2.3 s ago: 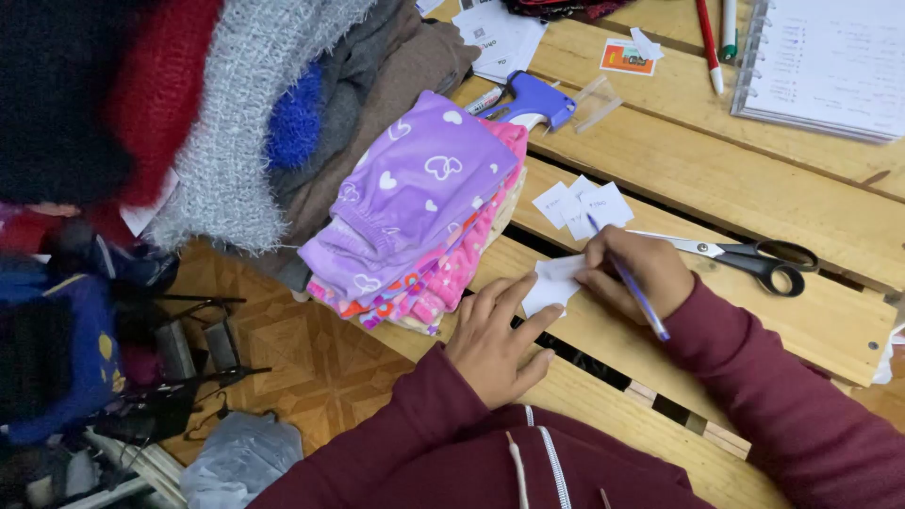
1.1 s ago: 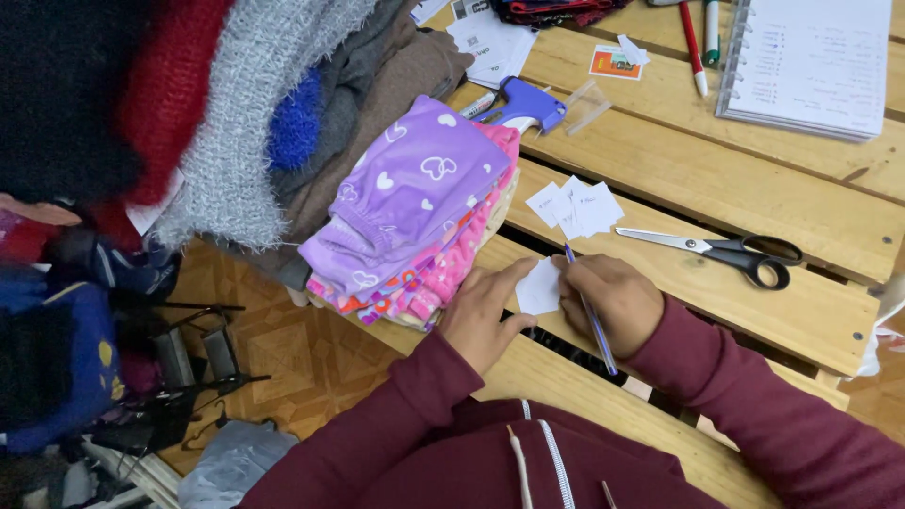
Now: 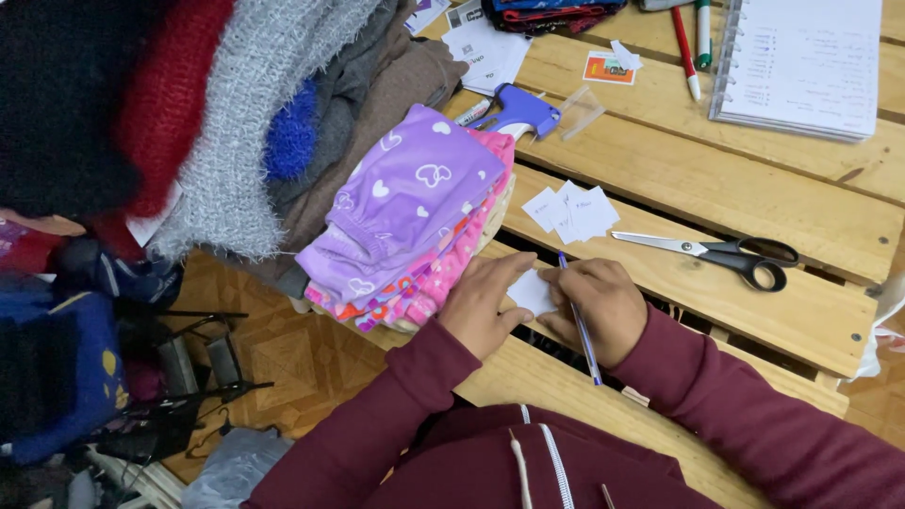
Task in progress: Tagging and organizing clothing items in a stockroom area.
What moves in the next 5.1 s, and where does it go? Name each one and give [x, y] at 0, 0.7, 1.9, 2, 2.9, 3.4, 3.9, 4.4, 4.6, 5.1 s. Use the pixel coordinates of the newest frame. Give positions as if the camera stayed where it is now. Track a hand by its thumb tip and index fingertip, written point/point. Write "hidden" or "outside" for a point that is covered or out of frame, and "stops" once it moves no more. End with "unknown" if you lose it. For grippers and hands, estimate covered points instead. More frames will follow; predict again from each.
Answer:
blue ballpoint pen: [580, 320] [619, 272] [616, 272] [615, 272] [617, 268] [606, 281] [599, 282] [607, 282] [605, 291] [620, 273]
white paper price tag: [533, 293] [552, 293] [553, 296] [553, 295] [556, 294] [559, 295] [556, 296] [553, 290] [551, 290] [559, 289]
left hand: [528, 314]/[529, 254] [560, 368]/[554, 310] [565, 368]/[562, 315] [565, 368]/[562, 313] [561, 365]/[562, 314] [561, 367]/[562, 315] [559, 363]/[565, 318] [569, 359]/[573, 307] stops
right hand: [546, 321]/[545, 284] [584, 297]/[575, 288] [580, 290]/[572, 285] [580, 292]/[574, 287] [580, 286]/[576, 283] [578, 270]/[564, 263] [581, 287]/[573, 271] [580, 283]/[586, 269] [582, 286]/[586, 281] [580, 282]/[601, 264]

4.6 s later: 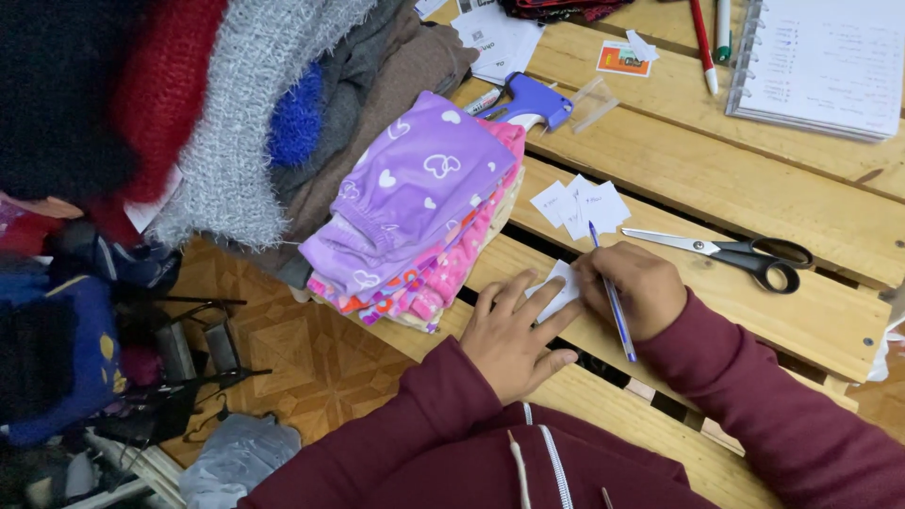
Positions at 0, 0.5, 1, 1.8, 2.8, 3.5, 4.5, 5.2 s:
blue ballpoint pen: [611, 291] [627, 273] [715, 218] [651, 261] [631, 263] [632, 258] [655, 266] [637, 264]
white paper price tag: [556, 288] [564, 287] [630, 216] [682, 175] stops
right hand: [587, 285]/[592, 280] [586, 281]/[608, 263] [657, 213]/[688, 200] [614, 265]/[600, 256] [595, 284]/[591, 281] [596, 277]/[590, 275] [614, 252]/[597, 247] [600, 267]/[602, 256]

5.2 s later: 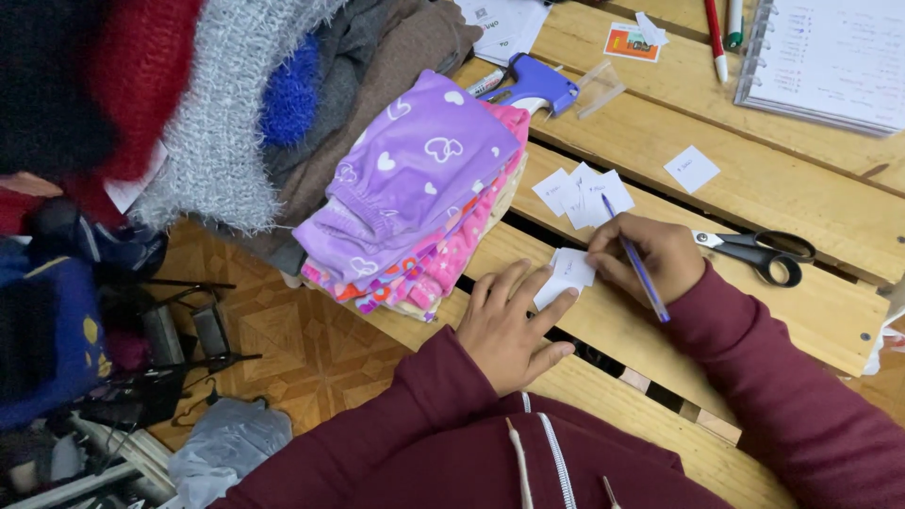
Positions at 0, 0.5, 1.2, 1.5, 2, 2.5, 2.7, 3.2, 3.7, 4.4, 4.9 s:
blue ballpoint pen: [635, 259] [788, 186] [735, 224] [635, 266] [631, 265] [633, 263] [634, 262] [634, 259] [636, 255] [609, 286] [608, 283]
white paper price tag: [567, 276] [705, 163] [716, 169] stops
right hand: [597, 261]/[599, 250] [725, 167]/[750, 165] [697, 191]/[655, 205] [595, 281]/[590, 274] [592, 285]/[590, 277] [594, 278]/[590, 272] [595, 277]/[591, 273] [595, 275]/[590, 271] [596, 269]/[592, 267] [591, 277]/[584, 261] [585, 274]/[590, 267]

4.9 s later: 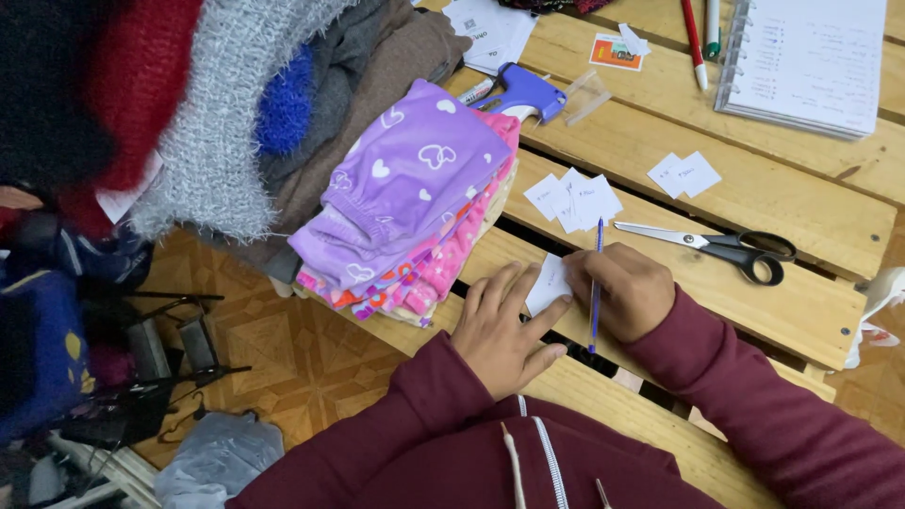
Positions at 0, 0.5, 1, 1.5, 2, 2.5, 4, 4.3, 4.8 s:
blue ballpoint pen: [595, 286] [599, 286] [631, 263] [791, 179] [773, 172] [635, 261] [622, 268] stops
white paper price tag: [549, 284] [548, 283] [567, 266] [717, 164] [726, 176] stops
white paper price tag: hidden hidden [545, 294] [559, 283] stops
right hand: [573, 277]/[577, 269] [574, 284]/[575, 275] [586, 267]/[614, 257] [738, 161]/[783, 164] [733, 176]/[773, 167] [596, 278]/[583, 273] [582, 286]/[582, 281] [583, 281]/[583, 279] [584, 275]/[585, 273]

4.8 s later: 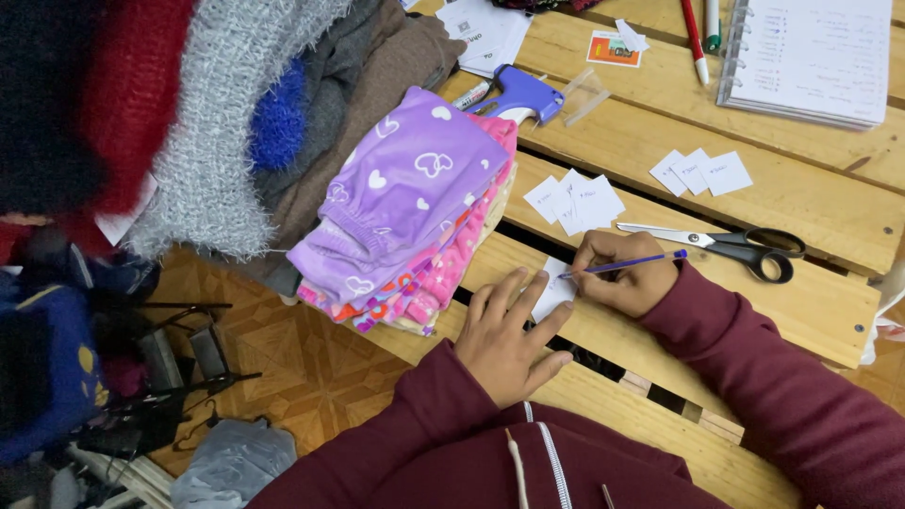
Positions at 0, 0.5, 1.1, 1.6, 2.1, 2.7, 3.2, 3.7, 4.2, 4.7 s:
blue ballpoint pen: [624, 264] [611, 278] [630, 267] [622, 264] [608, 289] [841, 184] [790, 178] [659, 231] [633, 239] [601, 242]
white paper price tag: [554, 287] [558, 287] [557, 288] [557, 287] [557, 289] [743, 147] [756, 166] [745, 188] stops
blank white paper tag: hidden hidden hidden hidden hidden [561, 300] [550, 301] [538, 301] [498, 278] hidden
bunch of white paper price tags: [574, 202] [574, 202] [574, 202] [574, 202] [574, 202] [574, 202] [574, 202] [574, 202] [574, 202] [551, 216]
left hand: [567, 358]/[566, 307] [568, 360]/[568, 305] [567, 358]/[570, 304] [567, 358]/[569, 305] [564, 360]/[570, 304] [555, 347]/[554, 292] [538, 328]/[533, 285] [510, 309]/[511, 302] [482, 300]/[480, 273] [538, 264]/[515, 201]
right hand: [581, 278]/[582, 276] [584, 264]/[578, 254] [599, 263]/[576, 255] [582, 276]/[578, 272] [577, 272]/[571, 260] [758, 156]/[772, 151] [742, 159]/[753, 145] [616, 226]/[614, 209] [602, 238]/[599, 212] [573, 251]/[576, 217]

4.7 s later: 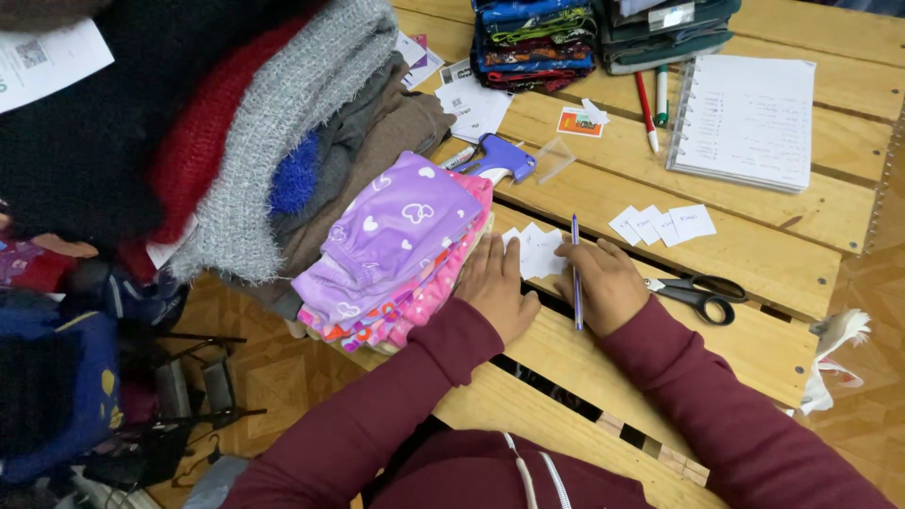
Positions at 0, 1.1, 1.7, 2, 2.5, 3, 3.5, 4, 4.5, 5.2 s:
blue ballpoint pen: [577, 273] [589, 253] [587, 151] [581, 149] [563, 155] stops
white paper price tag: [693, 222] [693, 222] [693, 222] [693, 222] [693, 222] [693, 222] [693, 222] [693, 222] [612, 229] [560, 242]
bunch of white paper price tags: [536, 250] [542, 249] [509, 250] [509, 250] [509, 250] [509, 250] [509, 250] [509, 250] [462, 257] [454, 270]
left hand: [529, 297]/[508, 239] [535, 278]/[522, 227] [489, 360]/[486, 336] [487, 357]/[484, 337] [482, 348]/[473, 349] [478, 353]/[457, 372] [402, 317]/[385, 345] [448, 253]/[434, 256] [459, 282]/[420, 246] [453, 294]/[417, 268]
right hand: [559, 284]/[560, 253] [569, 265]/[568, 237] [587, 157]/[587, 139] [586, 149]/[580, 137] [638, 165]/[644, 166] [676, 286]/[683, 286] [839, 331]/[834, 316] [815, 295]/[808, 273] [608, 247]/[592, 223] [571, 263]/[495, 241]

